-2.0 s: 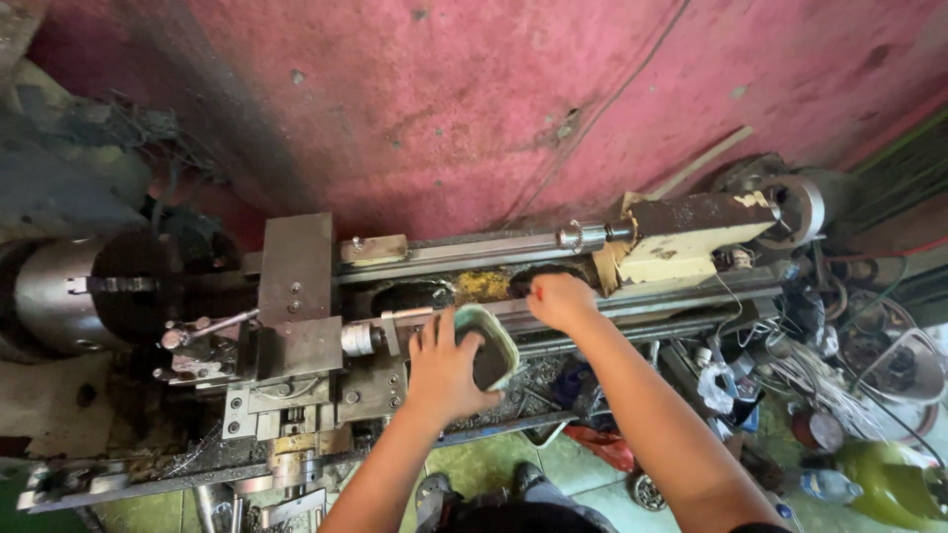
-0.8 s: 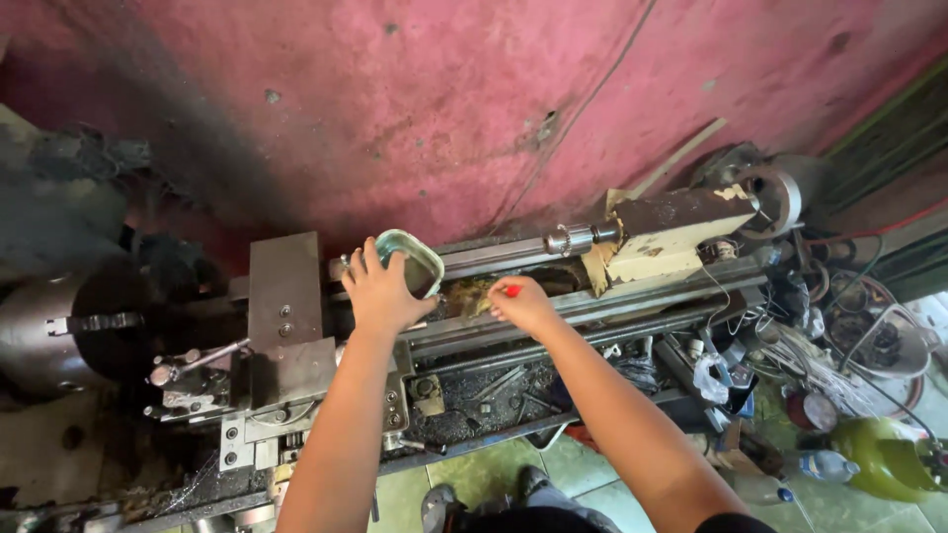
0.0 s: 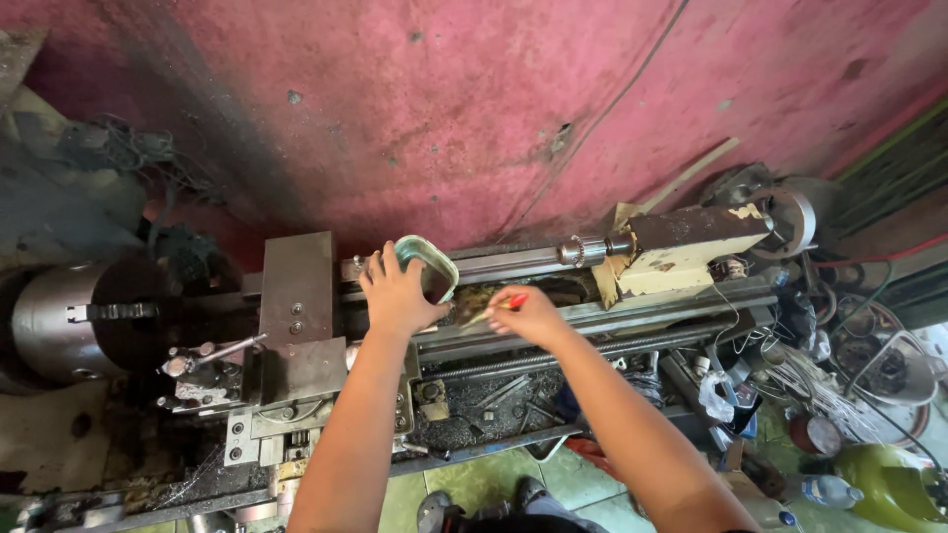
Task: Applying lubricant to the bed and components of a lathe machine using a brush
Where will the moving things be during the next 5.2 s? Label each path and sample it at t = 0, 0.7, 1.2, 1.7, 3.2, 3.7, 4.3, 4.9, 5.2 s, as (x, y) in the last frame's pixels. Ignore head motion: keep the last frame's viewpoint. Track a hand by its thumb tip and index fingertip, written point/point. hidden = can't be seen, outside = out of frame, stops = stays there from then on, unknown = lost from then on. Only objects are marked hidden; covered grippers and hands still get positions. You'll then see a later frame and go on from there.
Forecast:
small pale green plastic tub: (425, 269) (427, 270) (433, 275) (446, 276) (470, 260) (498, 374) (469, 394) (482, 386) (491, 384)
paintbrush with red-tipped handle: (495, 309) (507, 314) (498, 323) (487, 331) (500, 380) (546, 376) (521, 376) (523, 382) (551, 373)
left hand: (449, 310)/(419, 270) (450, 311)/(421, 273) (454, 316)/(428, 273) (466, 317)/(443, 275) (490, 305)/(464, 255) (508, 428)/(490, 368) (483, 442)/(463, 391) (490, 432)/(474, 384) (499, 429)/(485, 383)
right hand: (492, 315)/(487, 308) (505, 310)/(510, 314) (503, 324)/(497, 317) (492, 346)/(486, 331) (503, 396)/(497, 387) (546, 391)/(544, 382) (525, 390)/(518, 378) (521, 393)/(516, 386) (552, 384)/(549, 379)

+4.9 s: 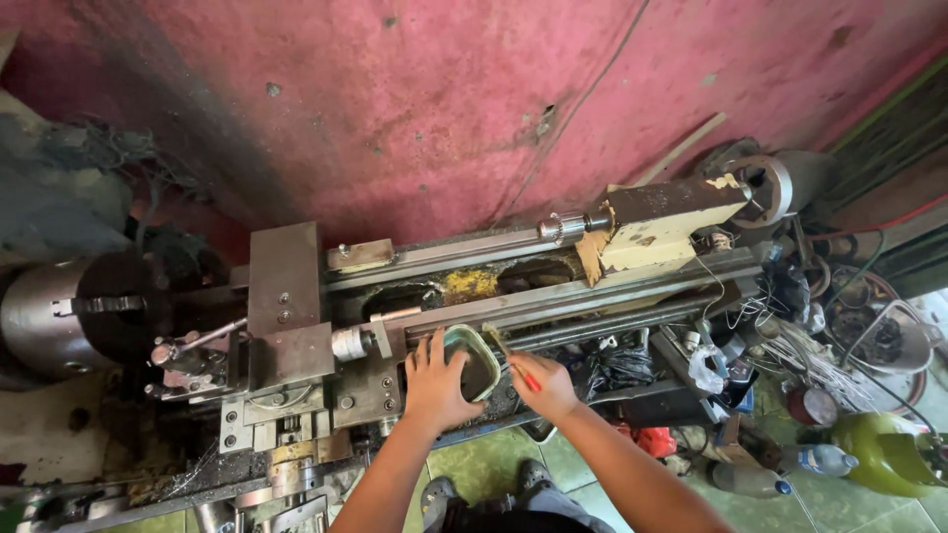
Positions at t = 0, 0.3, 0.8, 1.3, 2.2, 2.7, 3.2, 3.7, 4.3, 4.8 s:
small pale green plastic tub: (471, 363) (480, 361) (504, 356) (502, 358) (489, 383) (488, 407) (487, 404) (483, 393) (476, 389) (475, 389)
paintbrush with red-tipped handle: (511, 358) (539, 348) (585, 340) (570, 339) (536, 328) (547, 303) (544, 306) (537, 327) (513, 392) (511, 389)
left hand: (480, 407)/(463, 362) (490, 404)/(474, 360) (512, 401)/(497, 357) (512, 403)/(495, 361) (502, 430)/(484, 381) (500, 454)/(480, 409) (498, 451)/(480, 406) (497, 440)/(476, 384) (494, 433)/(465, 377) (491, 433)/(465, 381)
right hand: (510, 369)/(505, 362) (540, 359)/(537, 354) (583, 353)/(581, 343) (564, 354)/(562, 345) (533, 344)/(531, 334) (547, 309)/(541, 304) (549, 312)/(544, 303) (547, 333)/(539, 327) (516, 395)/(504, 392) (513, 394)/(506, 392)

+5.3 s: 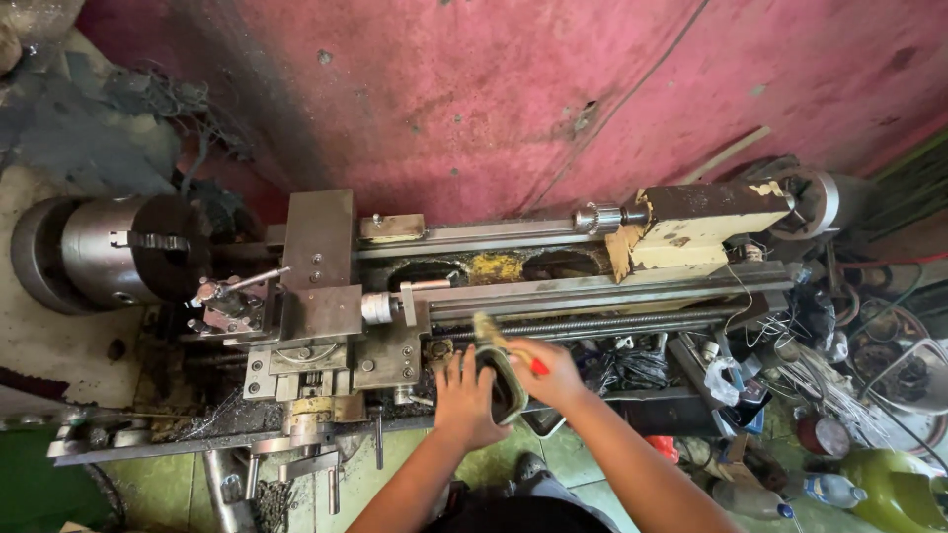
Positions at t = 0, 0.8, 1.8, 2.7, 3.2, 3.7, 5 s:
small pale green plastic tub: (499, 385) (504, 406) (503, 401) (503, 392) (501, 389) (508, 386) (513, 379)
paintbrush with red-tipped handle: (508, 345) (498, 341) (482, 342) (512, 343) (529, 326) (618, 320) (580, 324)
left hand: (511, 431)/(490, 374) (513, 450)/(497, 393) (510, 440)/(498, 370) (507, 436)/(495, 382) (507, 436)/(492, 388) (512, 434)/(500, 382) (521, 424)/(509, 367)
right hand: (514, 359)/(506, 347) (502, 355)/(496, 346) (484, 354)/(478, 343) (509, 355)/(511, 345) (529, 331)/(525, 322) (624, 324)/(619, 316) (576, 336)/(577, 324)

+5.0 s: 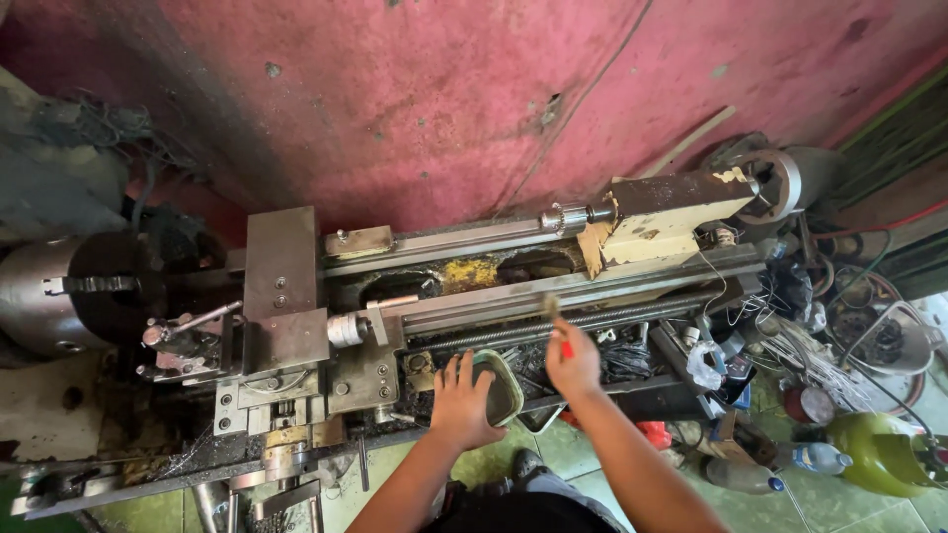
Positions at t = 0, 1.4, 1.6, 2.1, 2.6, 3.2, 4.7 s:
small pale green plastic tub: (495, 388) (477, 390) (477, 388) (476, 384) (473, 377) (474, 379) (481, 392)
paintbrush with red-tipped handle: (558, 324) (482, 272) (461, 277) (502, 280) (524, 345) (501, 373) (479, 338)
left hand: (506, 434)/(490, 376) (490, 435)/(470, 382) (490, 434)/(469, 382) (490, 428)/(469, 374) (488, 420)/(463, 363) (491, 420)/(466, 364) (495, 435)/(470, 377)
right hand: (555, 337)/(556, 324) (497, 265)/(486, 270) (467, 273)/(458, 277) (506, 273)/(498, 279) (532, 335)/(521, 342) (493, 367)/(499, 369) (483, 344)/(474, 336)

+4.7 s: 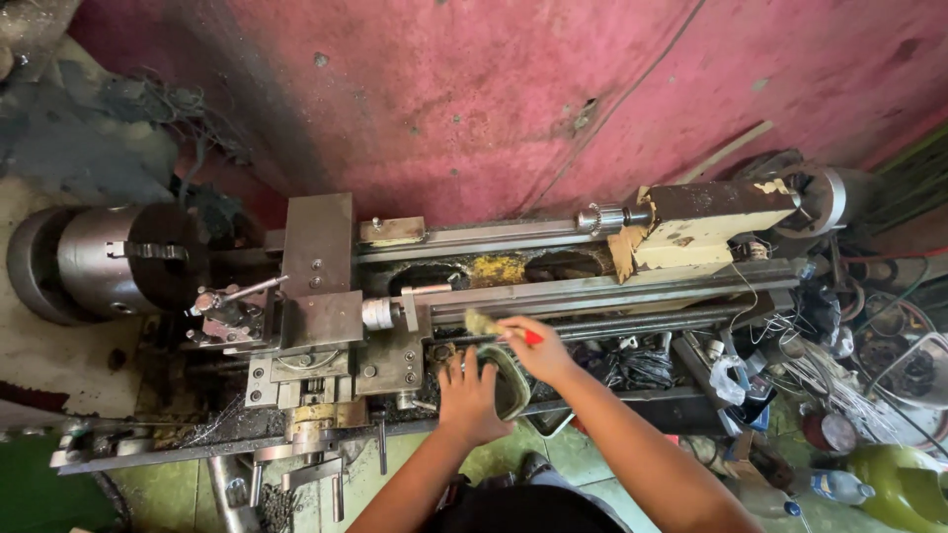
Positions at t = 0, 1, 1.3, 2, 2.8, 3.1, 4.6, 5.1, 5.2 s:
paintbrush with red-tipped handle: (502, 330) (505, 342) (510, 335) (579, 325) (494, 295) (484, 292) (503, 278) (499, 301) (503, 303)
right hand: (506, 336)/(497, 328) (509, 352)/(499, 337) (514, 345)/(506, 330) (576, 335)/(575, 320) (498, 298)/(491, 291) (489, 294)/(481, 292) (504, 269)/(503, 279) (505, 314)/(487, 301) (508, 317)/(494, 302)

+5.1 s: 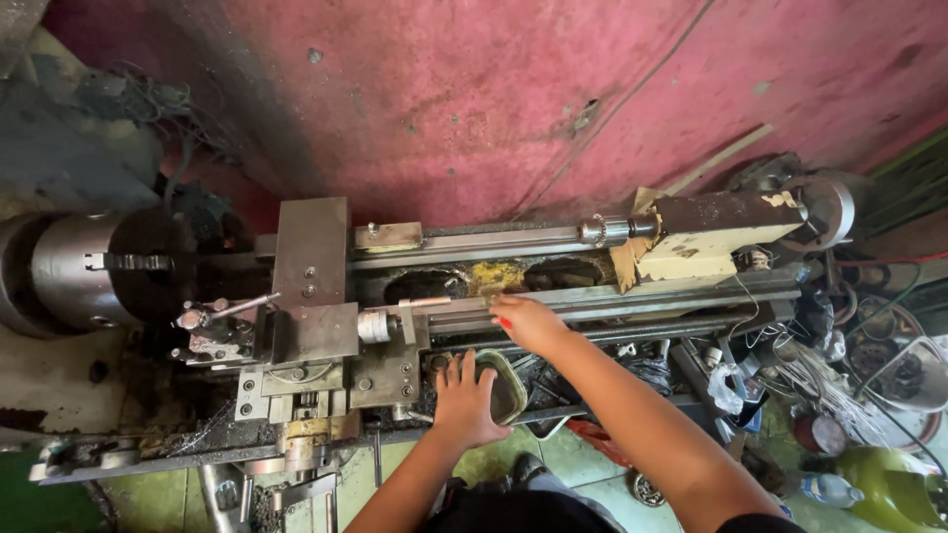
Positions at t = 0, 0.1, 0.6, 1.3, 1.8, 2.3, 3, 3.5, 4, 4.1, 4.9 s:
small pale green plastic tub: (501, 388) (500, 389) (502, 383) (508, 386) (505, 382) (500, 383) (510, 385) (512, 375) (507, 388) (508, 390) (504, 408)
paintbrush with red-tipped handle: (499, 311) (503, 313) (504, 315) (515, 289) (547, 288) (573, 288) (603, 280) (538, 293) (535, 298) (522, 296) (495, 320)
left hand: (510, 432)/(491, 374) (511, 434)/(492, 374) (511, 430)/(493, 370) (518, 431)/(499, 372) (511, 429)/(497, 373) (508, 429)/(491, 375) (517, 431)/(501, 376) (518, 420)/(504, 364) (511, 433)/(500, 377) (511, 435)/(500, 378) (515, 461)/(496, 395)
right hand: (505, 325)/(487, 310) (508, 327)/(493, 312) (519, 339)/(495, 319) (513, 299)/(514, 284) (544, 288)/(542, 283) (587, 261)/(579, 269) (587, 275)/(604, 281) (526, 290)/(530, 294) (520, 295)/(526, 299) (508, 297)/(514, 295) (492, 322)/(484, 317)

